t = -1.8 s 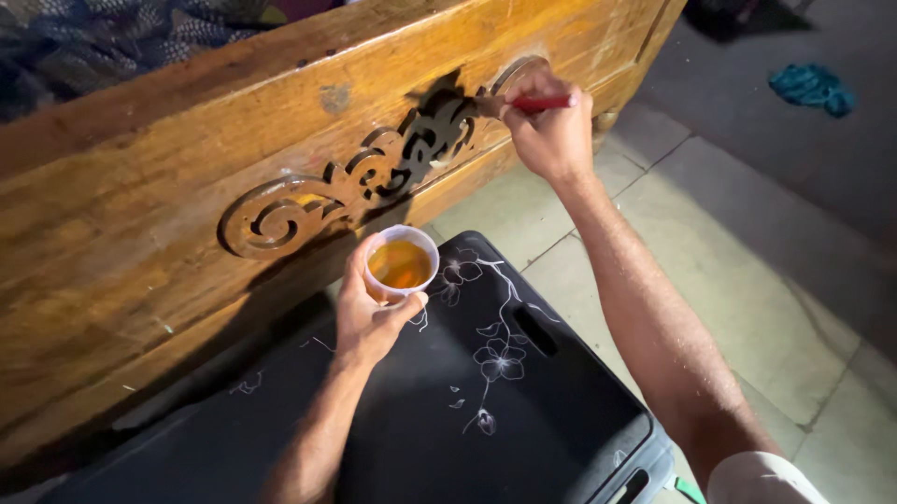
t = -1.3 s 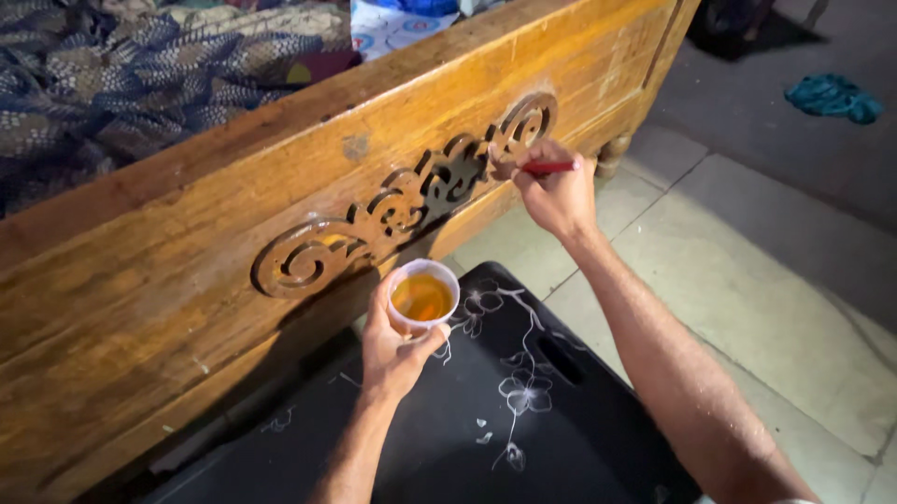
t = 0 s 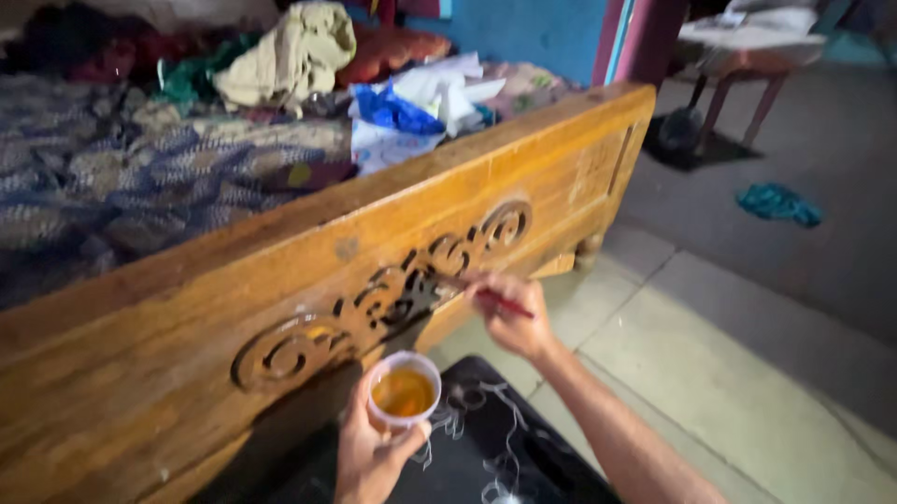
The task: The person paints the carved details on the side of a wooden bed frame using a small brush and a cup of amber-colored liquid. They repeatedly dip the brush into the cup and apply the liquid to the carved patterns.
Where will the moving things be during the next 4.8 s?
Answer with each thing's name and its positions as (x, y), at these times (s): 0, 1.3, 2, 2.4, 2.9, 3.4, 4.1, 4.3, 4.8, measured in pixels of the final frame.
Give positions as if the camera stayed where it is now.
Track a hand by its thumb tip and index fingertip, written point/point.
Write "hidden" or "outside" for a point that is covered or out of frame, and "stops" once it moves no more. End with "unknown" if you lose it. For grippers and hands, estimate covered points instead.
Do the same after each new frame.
small paintbrush with red handle: (484, 295) (468, 318) (458, 312) (460, 302) (461, 318) (463, 315) (469, 314) (469, 320) (468, 309)
right hand: (474, 294)/(468, 290) (455, 319)/(464, 314) (446, 308)/(454, 302) (447, 303)/(455, 298) (445, 312)/(458, 308) (449, 315)/(460, 311) (451, 314)/(463, 310) (454, 318)/(465, 315) (455, 308)/(465, 302)

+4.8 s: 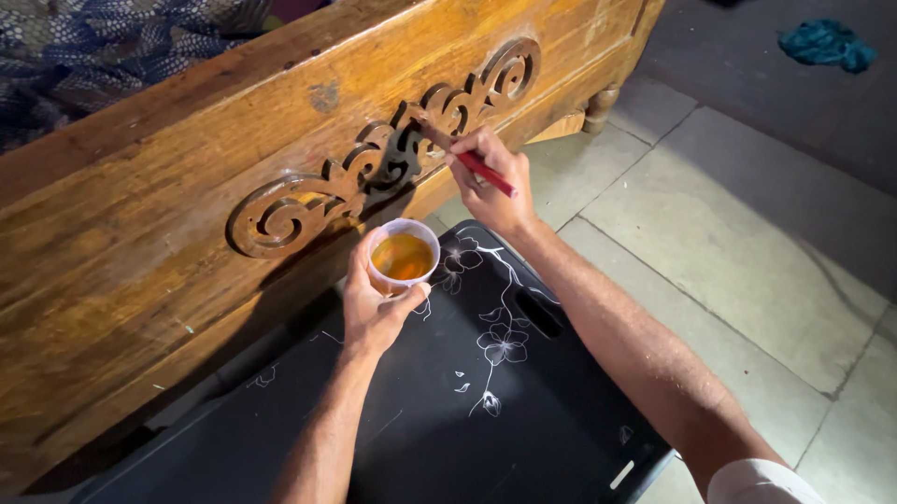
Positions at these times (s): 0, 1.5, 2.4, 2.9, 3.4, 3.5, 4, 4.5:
small clear plastic cup of amber liquid: (402, 255) (388, 255) (375, 257) (378, 258) (374, 258) (376, 259) (375, 259) (366, 257)
small paintbrush with red handle: (464, 157) (425, 206) (454, 203) (441, 202) (441, 205) (447, 204) (486, 174) (441, 205)
left hand: (424, 286)/(382, 229) (411, 285)/(365, 230) (402, 286)/(353, 234) (403, 288)/(354, 234) (401, 286)/(352, 234) (401, 285)/(353, 235) (403, 287)/(356, 235) (395, 284)/(348, 235)
right hand: (450, 156)/(460, 148) (408, 209)/(414, 200) (462, 211)/(449, 200) (431, 203)/(435, 192) (427, 213)/(435, 205) (435, 210)/(442, 202) (473, 173)/(484, 169) (421, 210)/(433, 202)

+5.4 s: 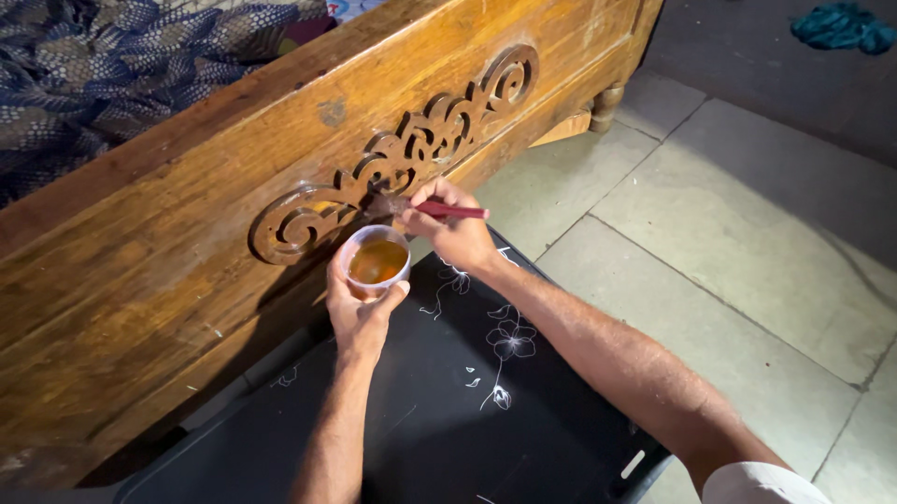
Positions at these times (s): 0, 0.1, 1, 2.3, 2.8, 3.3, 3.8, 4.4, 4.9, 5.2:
small clear plastic cup of amber liquid: (376, 259) (376, 260) (377, 260) (379, 265) (374, 274) (369, 283) (363, 292) (379, 270) stops
small paintbrush with red handle: (428, 209) (433, 201) (416, 207) (399, 209) (334, 248) (337, 252) (330, 249) (422, 204) (382, 218) (440, 176)
left hand: (403, 284)/(355, 239) (404, 285)/(356, 241) (405, 285)/(357, 240) (406, 288)/(359, 240) (391, 271)/(352, 242) (399, 282)/(357, 250) (402, 287)/(354, 249) stops
right hand: (408, 214)/(418, 207) (414, 205)/(424, 196) (402, 213)/(409, 205) (386, 215)/(389, 204) (322, 258)/(321, 247) (331, 260)/(324, 250) (321, 255)/(313, 244) (407, 215)/(415, 205) (375, 232)/(376, 221) (421, 184)/(428, 177)

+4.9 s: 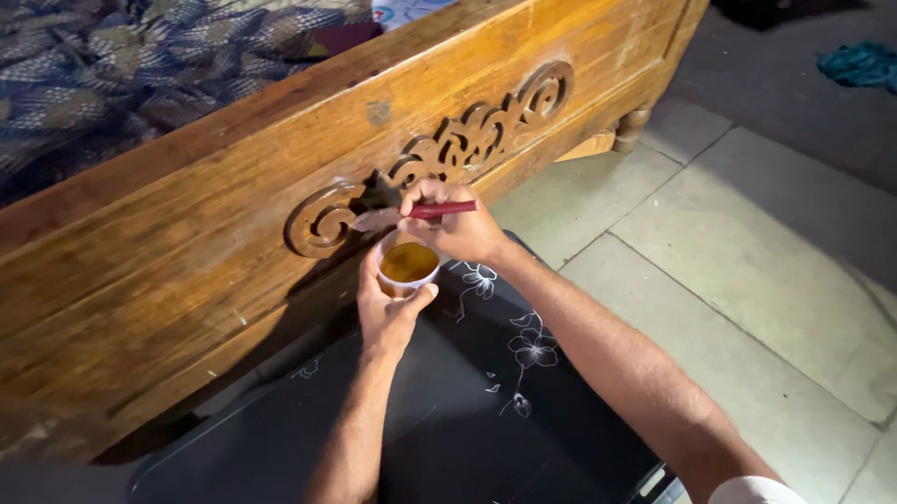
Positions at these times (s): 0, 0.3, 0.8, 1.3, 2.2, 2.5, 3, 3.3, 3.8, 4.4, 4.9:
small clear plastic cup of amber liquid: (409, 262) (410, 260) (409, 258) (410, 257) (410, 259) (410, 258) (410, 258) (410, 258) (413, 258) (444, 237) (448, 230)
small paintbrush with red handle: (416, 213) (475, 176) (508, 174) (508, 170) (496, 193) (517, 177) (516, 182) (512, 183) (533, 172) (497, 192) (514, 182)
left hand: (435, 286)/(391, 238) (434, 285)/(391, 238) (434, 285)/(393, 237) (434, 284)/(394, 236) (434, 285)/(395, 237) (434, 283)/(393, 236) (434, 285)/(393, 238) (435, 285)/(393, 238) (435, 283)/(394, 234) (462, 264)/(427, 213) (470, 257)/(435, 206)
right hand: (408, 227)/(411, 216) (455, 183)/(463, 177) (491, 175)/(502, 172) (489, 174)/(498, 171) (493, 193)/(489, 189) (526, 187)/(510, 174) (512, 185)/(504, 179) (521, 194)/(505, 183) (516, 181)/(521, 173) (486, 208)/(487, 197) (499, 195)/(503, 187)

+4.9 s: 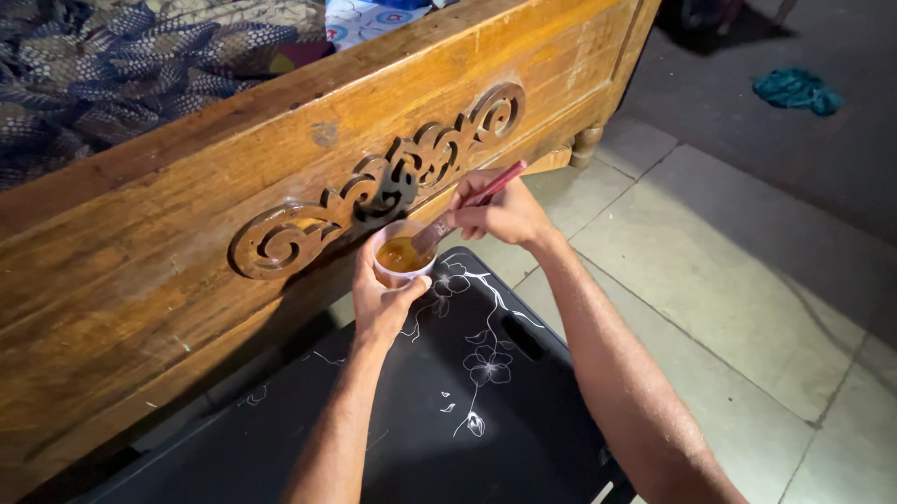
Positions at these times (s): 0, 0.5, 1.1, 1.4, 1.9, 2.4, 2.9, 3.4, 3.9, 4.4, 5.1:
small paintbrush with red handle: (468, 206) (485, 196) (523, 169) (512, 167) (498, 168) (480, 174) (486, 171) (493, 177) (492, 178) (501, 170) (498, 182)
right hand: (453, 219)/(457, 211) (471, 210)/(474, 198) (511, 163)/(519, 162) (498, 158)/(509, 157) (483, 160)/(491, 161) (467, 170)/(474, 168) (475, 170)/(478, 165) (479, 173)/(484, 171) (481, 173)/(485, 173) (483, 165)/(489, 166) (478, 177)/(486, 175)

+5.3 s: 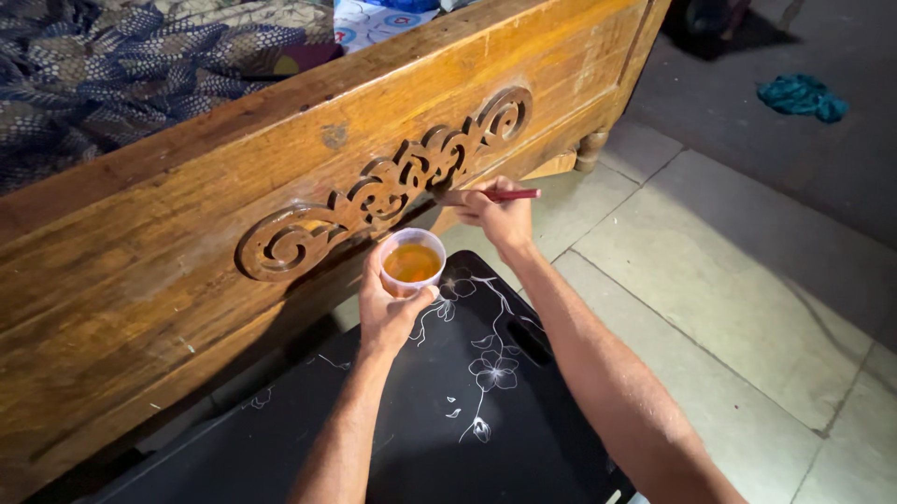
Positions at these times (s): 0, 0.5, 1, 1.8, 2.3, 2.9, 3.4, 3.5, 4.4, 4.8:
small paintbrush with red handle: (489, 196) (489, 190) (491, 185) (493, 188) (475, 189) (470, 195) (498, 184) (497, 191) (491, 195) (485, 196)
right hand: (470, 193)/(477, 190) (474, 186)/(483, 184) (478, 181)/(483, 181) (475, 182)/(485, 183) (465, 182)/(467, 181) (456, 195)/(458, 193) (481, 180)/(489, 181) (480, 186)/(485, 185) (473, 189)/(481, 189) (468, 192)/(474, 190)

